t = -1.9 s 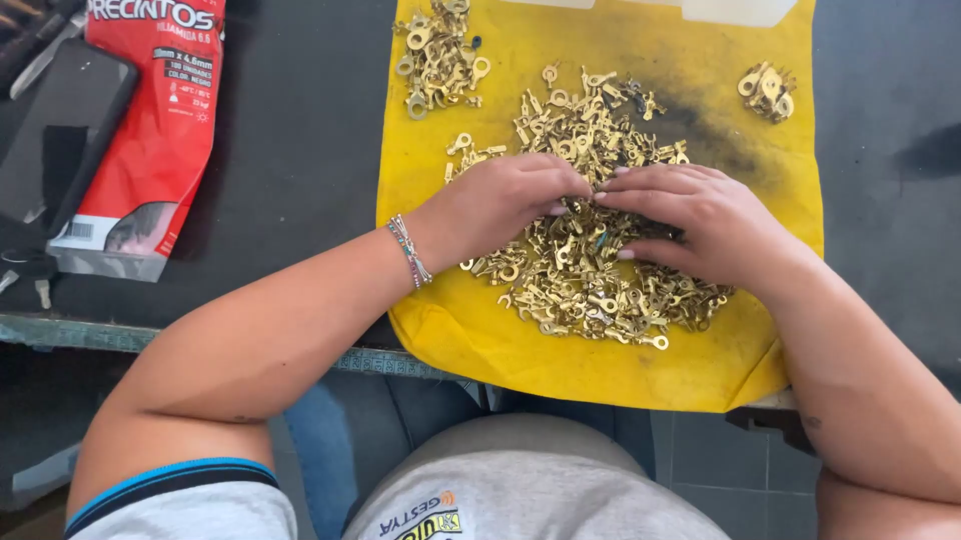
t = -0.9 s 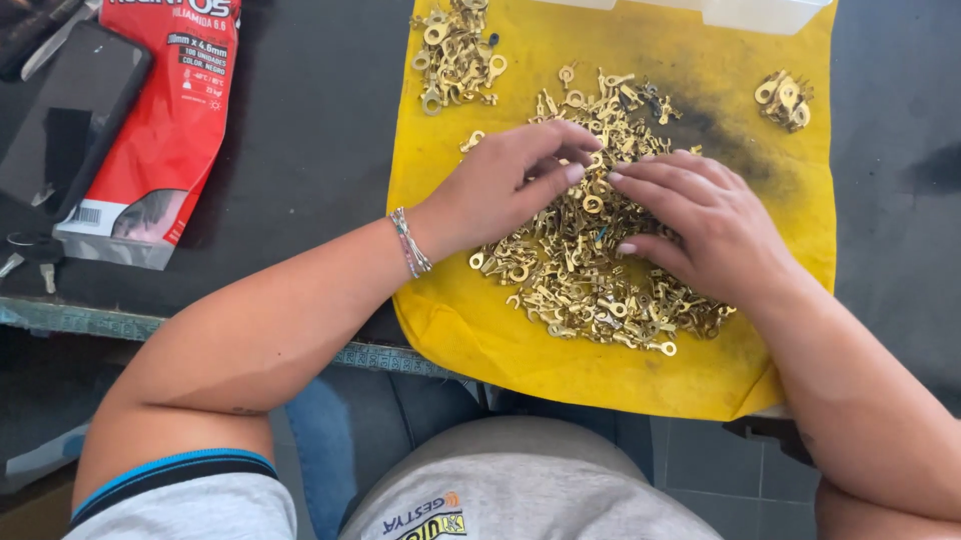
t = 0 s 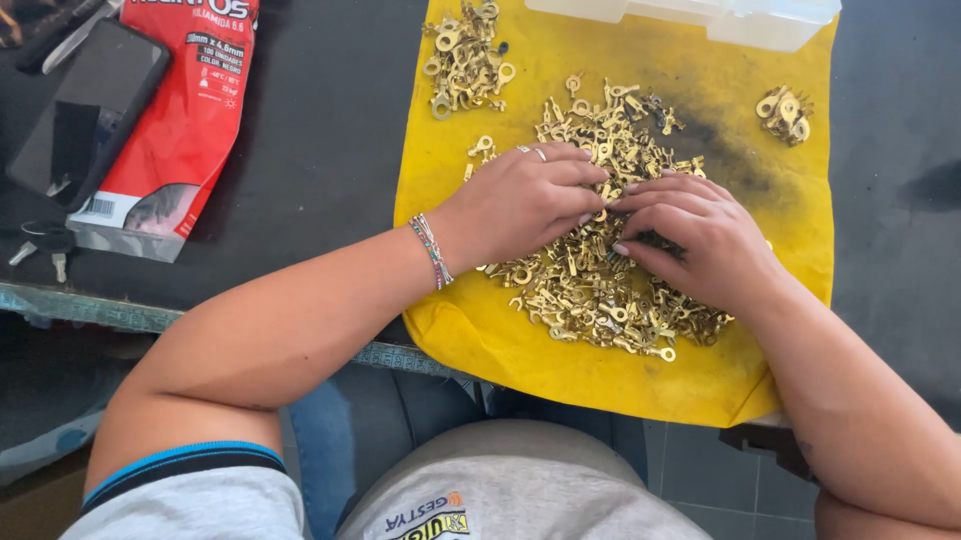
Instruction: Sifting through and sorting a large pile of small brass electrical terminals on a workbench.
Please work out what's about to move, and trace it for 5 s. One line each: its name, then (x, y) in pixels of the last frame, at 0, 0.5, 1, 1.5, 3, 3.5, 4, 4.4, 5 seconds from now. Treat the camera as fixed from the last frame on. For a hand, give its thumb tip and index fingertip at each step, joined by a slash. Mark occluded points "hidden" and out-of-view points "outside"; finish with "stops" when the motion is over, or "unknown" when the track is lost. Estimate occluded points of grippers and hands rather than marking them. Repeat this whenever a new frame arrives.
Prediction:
left hand: (587, 215)/(602, 203) (594, 225)/(597, 220) (577, 212)/(592, 218) (544, 155)/(574, 110) (543, 219)/(566, 172) (499, 217)/(513, 193) (514, 209)/(505, 199) (510, 187)/(511, 184) (534, 161)/(525, 156)
right hand: (617, 249)/(628, 233) (620, 248)/(617, 236) (665, 223)/(668, 218) (658, 229)/(658, 220) (650, 264)/(630, 229) (664, 225)/(668, 212) (663, 228)/(667, 215) (656, 253)/(653, 233) (649, 260)/(645, 248)

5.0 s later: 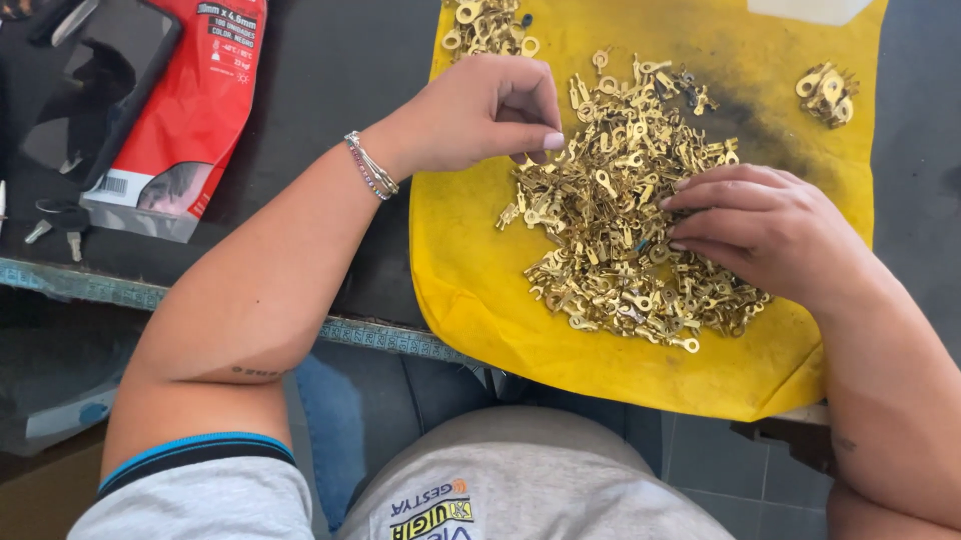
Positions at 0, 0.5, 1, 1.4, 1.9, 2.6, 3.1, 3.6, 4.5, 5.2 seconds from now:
brass ring terminal: hidden (603, 176) (587, 229) hidden hidden (481, 171) (473, 172) (465, 173) (470, 173) hidden
brass ring terminal: hidden hidden hidden hidden hidden hidden hidden (441, 156) (459, 144) (452, 155)
left hand: (562, 143)/(552, 137) (597, 147)/(606, 154) (644, 184)/(662, 233) (640, 225)/(626, 229) (483, 174)/(492, 167) (474, 178)/(503, 164) (533, 247)/(539, 232) (550, 309)/(570, 285) (463, 169)/(467, 148) (469, 184)/(488, 149)
right hand: (677, 248)/(673, 236) (663, 282)/(660, 254) (652, 273)/(656, 264) (641, 266)/(653, 221) (649, 255)/(646, 235) (649, 266)/(639, 241) (651, 260)/(644, 241) (656, 266)/(646, 243) (674, 243)/(666, 220) (733, 250)/(736, 233)

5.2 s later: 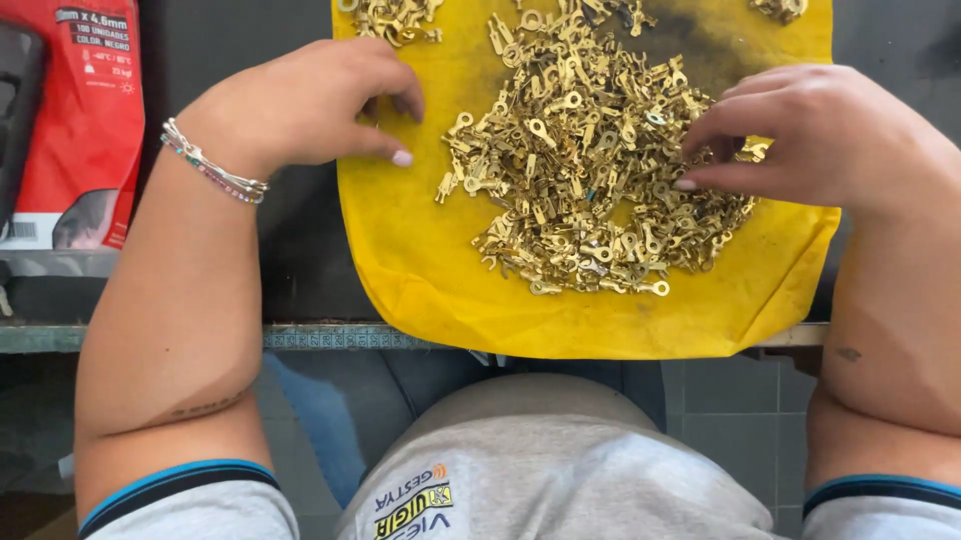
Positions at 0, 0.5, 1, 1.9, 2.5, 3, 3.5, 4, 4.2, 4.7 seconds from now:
left hand: (399, 159)/(414, 117) (514, 238)/(570, 141) (503, 221)/(519, 208) (510, 207)/(522, 162) (514, 169)/(509, 129) (575, 186)/(536, 175) unknown
right hand: (688, 181)/(689, 162) (666, 227)/(657, 200) (634, 234)/(600, 168) (591, 184)/(577, 130) (579, 180)/(563, 154) (580, 172)/(583, 164) (599, 151)/(593, 125) (611, 182)/(601, 111) (608, 184)/(595, 117) (591, 234)/(561, 193)

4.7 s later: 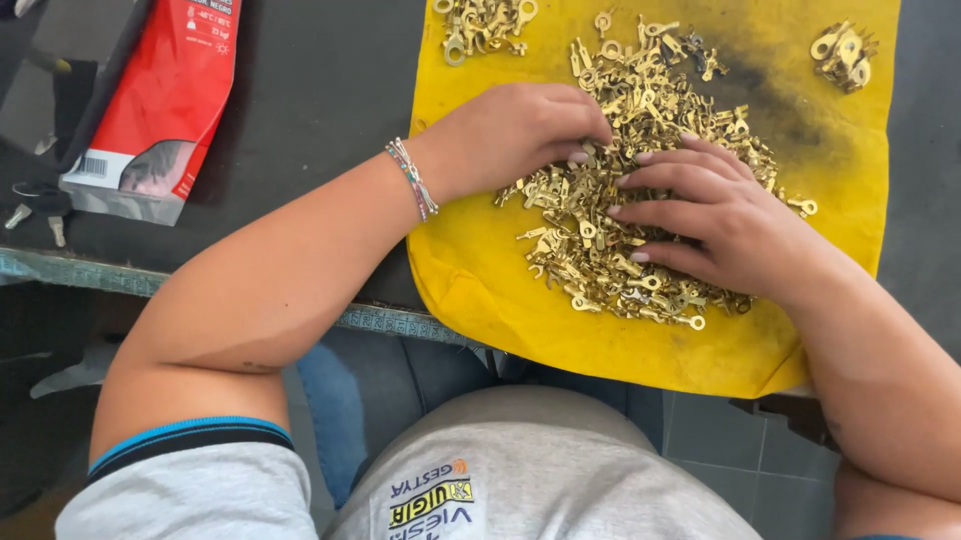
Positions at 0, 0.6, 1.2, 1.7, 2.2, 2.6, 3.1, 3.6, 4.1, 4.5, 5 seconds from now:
large brass ring terminal: hidden hidden hidden (578, 107) (626, 143) (649, 159) (653, 165) (655, 178) (631, 141) hidden hidden
left hand: (583, 152)/(603, 143) (595, 109)/(621, 85) (550, 151)/(582, 111) (573, 119)/(585, 96) (620, 139)/(623, 93) (635, 163)/(641, 123) (639, 168)/(661, 119) (645, 186)/(673, 136) (626, 152)/(649, 98) outside outside
right hand: (639, 259)/(617, 216) (657, 245)/(651, 232) (661, 234)/(654, 221) (661, 233)/(655, 221) (641, 201)/(653, 143) (648, 190)/(664, 165) (657, 188)/(678, 157) (646, 194)/(661, 162) (646, 198)/(665, 155) (656, 187)/(667, 154) (665, 193)/(675, 144)

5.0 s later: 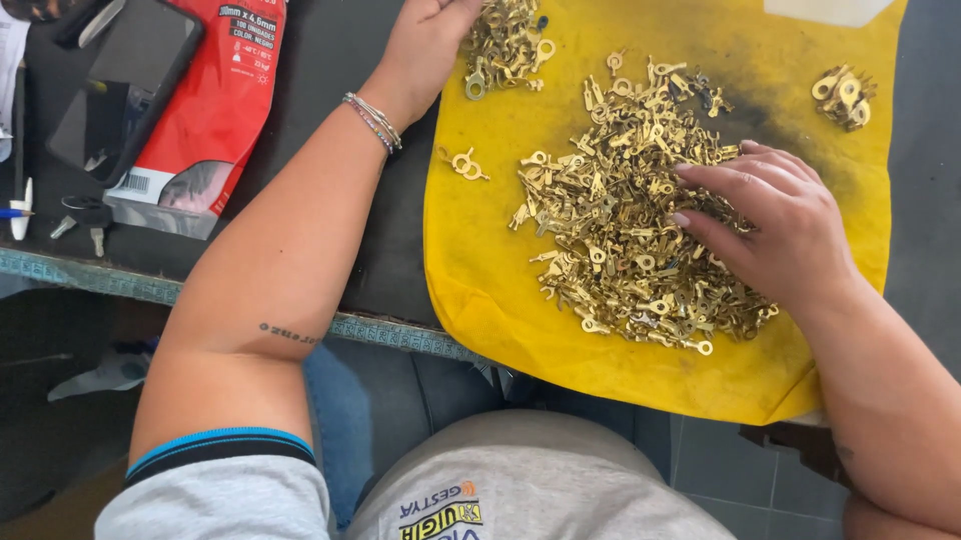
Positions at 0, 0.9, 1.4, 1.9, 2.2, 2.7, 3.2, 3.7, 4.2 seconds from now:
brass ring terminal: hidden (601, 204) (611, 197) (622, 190) (622, 191) (626, 203) (629, 159) (503, 14) hidden
left hand: outside (571, 216)/(584, 193) (614, 217)/(628, 190) (613, 194)/(628, 178) (606, 191)/(632, 173) (617, 195)/(615, 187) (619, 175)/(644, 152) (504, 19)/outside (605, 67)/(586, 80)
right hand: (675, 219)/(685, 174) (686, 264)/(670, 241) (678, 250)/(679, 229) (680, 250)/(681, 219) (709, 215)/(716, 199) (697, 208)/(705, 194) (694, 213)/(697, 196) stops

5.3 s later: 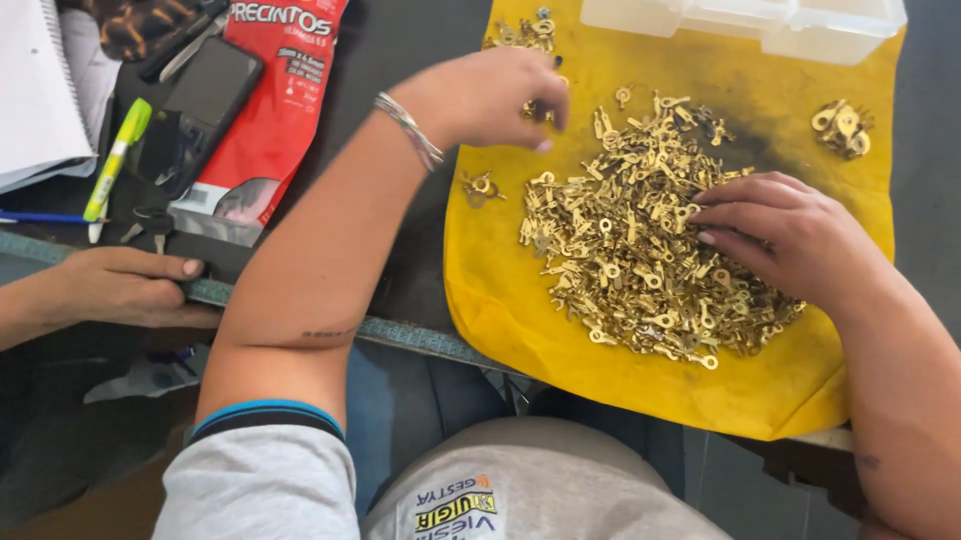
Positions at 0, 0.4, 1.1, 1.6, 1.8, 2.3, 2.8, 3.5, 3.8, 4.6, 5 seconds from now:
left hand: (545, 148)/(554, 132) (615, 141)/(608, 127) (614, 124)/(620, 104) (627, 117)/(647, 86) (556, 176)/(562, 147) (575, 131)/(557, 113) (604, 122)/(608, 142) (593, 119)/(646, 113) (601, 133)/(642, 96) (621, 102)/(641, 56) (587, 56)/(592, 42)

